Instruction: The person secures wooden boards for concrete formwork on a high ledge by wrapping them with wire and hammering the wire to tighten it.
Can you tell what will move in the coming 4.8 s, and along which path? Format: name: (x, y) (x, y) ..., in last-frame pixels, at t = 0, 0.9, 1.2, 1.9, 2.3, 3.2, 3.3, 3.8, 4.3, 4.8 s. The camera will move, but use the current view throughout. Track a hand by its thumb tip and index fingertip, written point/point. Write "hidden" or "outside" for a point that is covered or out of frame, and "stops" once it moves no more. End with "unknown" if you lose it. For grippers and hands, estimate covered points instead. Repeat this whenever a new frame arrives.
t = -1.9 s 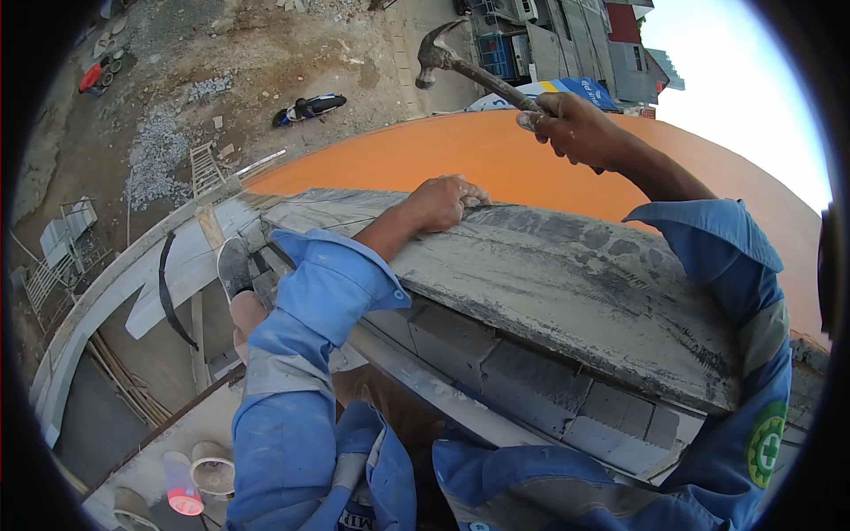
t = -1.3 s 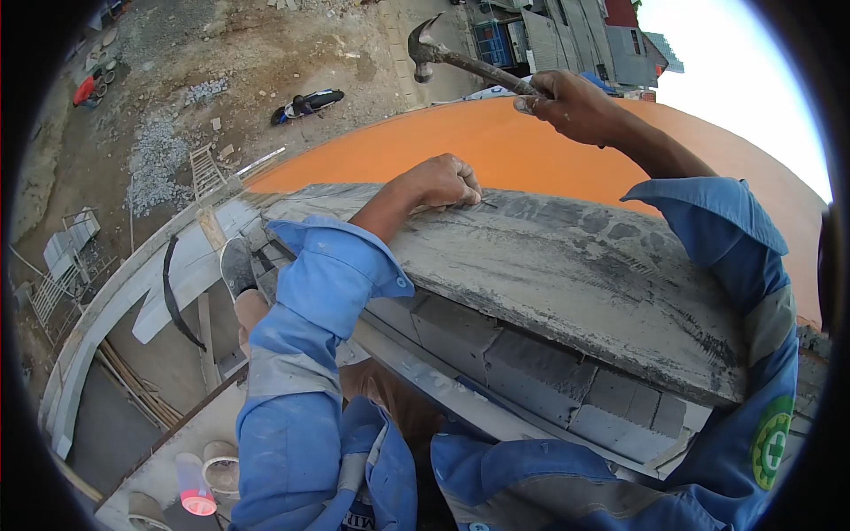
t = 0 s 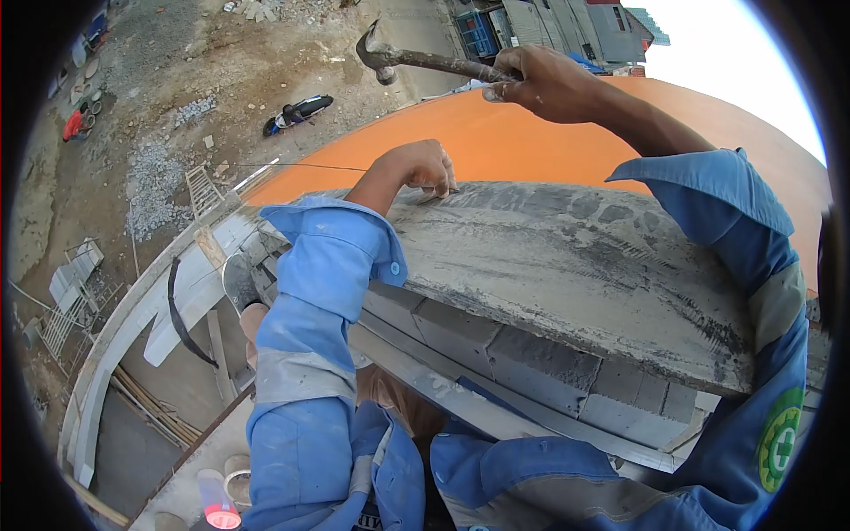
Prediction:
claw hammer: (433, 62) (421, 66) (420, 69) (421, 72) (419, 74) (414, 76) stops
thin tie wire: (325, 167) (343, 171) (335, 206) (335, 216) (328, 218) (345, 163) (344, 162) (369, 130) (357, 191) (349, 192)
left hand: (441, 195)/(448, 186) (447, 182)/(451, 180) (437, 196)/(446, 193) (437, 192)/(440, 189) (433, 195)/(440, 193) (443, 181)/(446, 181) (444, 184)/(448, 183) (449, 185)/(452, 186) (451, 175)/(447, 170) (449, 185)/(437, 177)
right hand: (486, 92)/(515, 90) (479, 99)/(500, 89) (479, 100)/(502, 90) (482, 103)/(495, 87) (478, 107)/(494, 87) stops

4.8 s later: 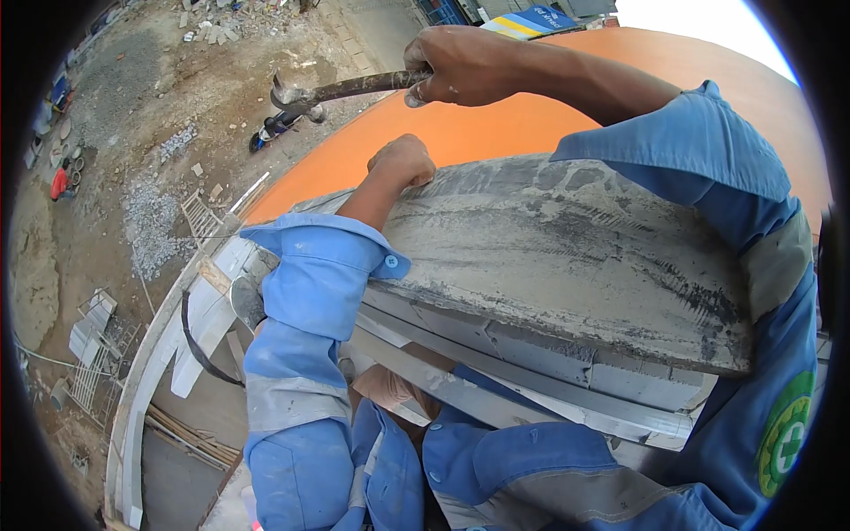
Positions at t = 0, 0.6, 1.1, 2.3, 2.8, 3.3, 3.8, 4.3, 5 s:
claw hammer: (348, 86) (348, 88) (347, 89) (358, 90) (356, 94) (352, 95) (355, 96) (353, 100) (342, 104)
thin tie wire: (325, 202) (325, 224) (320, 213) (326, 210) (386, 206) (312, 207) (308, 193) (314, 208) (307, 214)
left hand: (421, 175)/(408, 169) (415, 183)/(421, 178) (408, 177)/(419, 169) (417, 183)/(432, 179) (437, 179)/(430, 176) (414, 187)/(413, 182) (412, 179)/(413, 178) (406, 184)/(410, 179) (416, 188)/(412, 191)

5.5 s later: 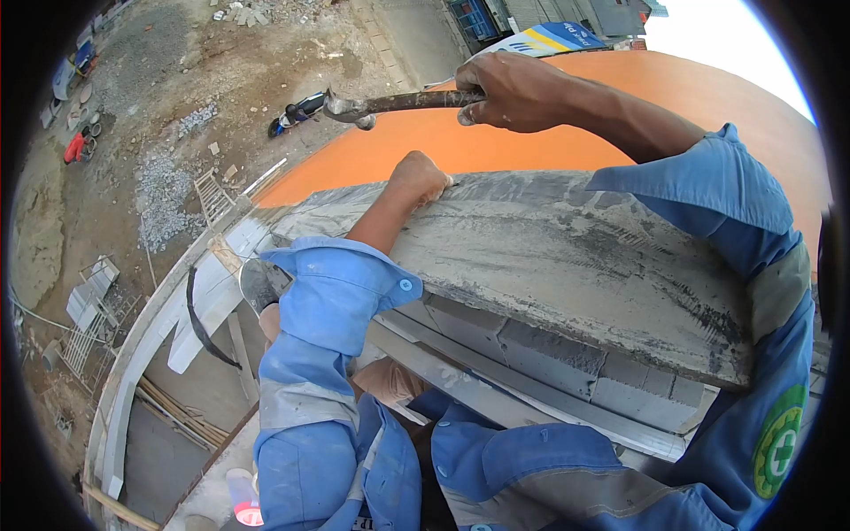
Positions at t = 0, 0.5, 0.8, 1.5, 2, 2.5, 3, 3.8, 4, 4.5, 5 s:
thin tie wire: (348, 202) (344, 201) (346, 202) (339, 201) (338, 201) (338, 203) (334, 207) (335, 219) (335, 223) (323, 231) (326, 192)
left hand: (440, 186)/(434, 190) (452, 184)/(450, 190) (451, 182)/(448, 189) (454, 183)/(435, 188) (450, 184)/(449, 181) (450, 185)/(451, 184) (452, 186)/(451, 176) (454, 187)/(456, 184) (450, 190)/(452, 186) (451, 191)/(445, 189) (449, 191)/(440, 187)
right hand: (469, 117)/(477, 95) (466, 118)/(478, 97) (466, 118)/(479, 98) (467, 116)/(490, 107) (468, 120)/(487, 108) (465, 121)/(485, 108) (471, 122)/(485, 106) (471, 113)/(484, 89) (470, 111)/(480, 86) (469, 112)/(479, 85) (475, 108)/(485, 90)

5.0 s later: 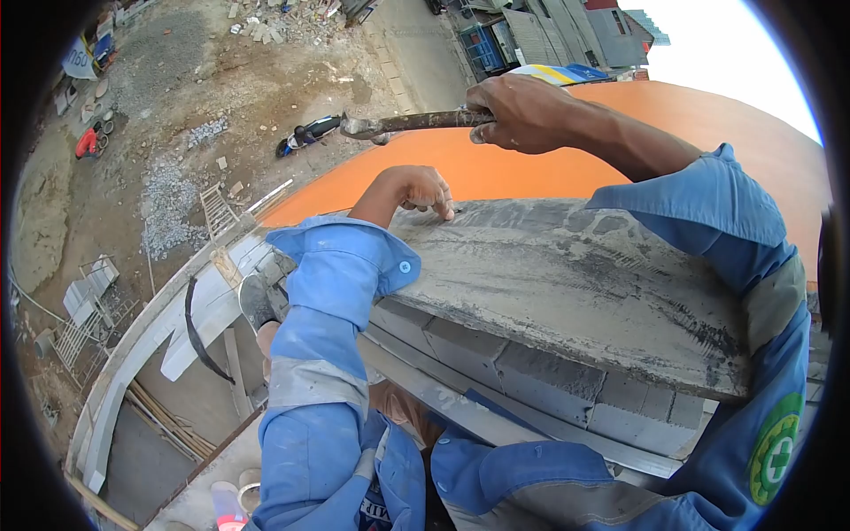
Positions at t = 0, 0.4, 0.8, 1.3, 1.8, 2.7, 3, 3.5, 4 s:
claw hammer: (413, 122) (414, 124) (416, 122) (416, 135) (417, 141) (427, 143) (434, 147) (449, 151) (463, 150)
thin tie wire: (332, 212) (348, 168) (317, 220) (303, 233) (325, 213) (322, 210) (328, 180) (357, 246) (367, 289)
left hand: (451, 217)/(443, 213) (456, 208)/(450, 205) (448, 208)/(443, 209) (448, 215)/(435, 219) (448, 214)/(436, 211) (441, 222)/(437, 215) (442, 208)/(440, 210) (404, 244)/(399, 244) (368, 304)/(368, 283)
right hand: (479, 135)/(489, 118) (480, 138)/(490, 119) (480, 139)/(496, 124) (480, 149)/(497, 137) (481, 154)/(499, 143) (487, 152)/(498, 136) (493, 158)/(504, 142) (496, 161)/(485, 137) (520, 160)/(504, 143)

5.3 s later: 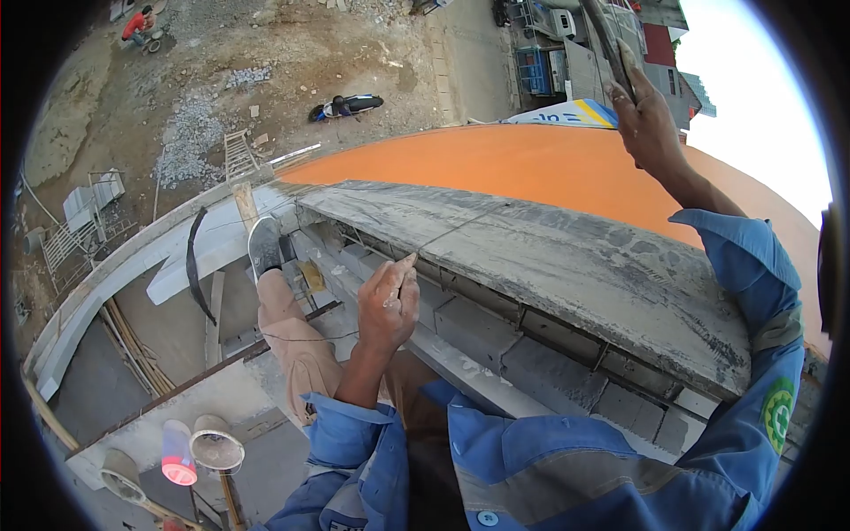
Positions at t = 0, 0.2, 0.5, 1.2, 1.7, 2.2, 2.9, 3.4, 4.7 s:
claw hammer: (607, 42) (546, 149) (620, 33) (544, 163) (535, 169) (533, 173) (541, 45) (544, 46) (531, 156)
right hand: (614, 84)/(617, 49) (591, 175)/(576, 149) (619, 80)/(627, 51) (594, 188)/(572, 153) (591, 203)/(574, 166) (591, 213)/(573, 172) (583, 118)/(564, 73) (582, 112)/(564, 60) (593, 202)/(562, 156)

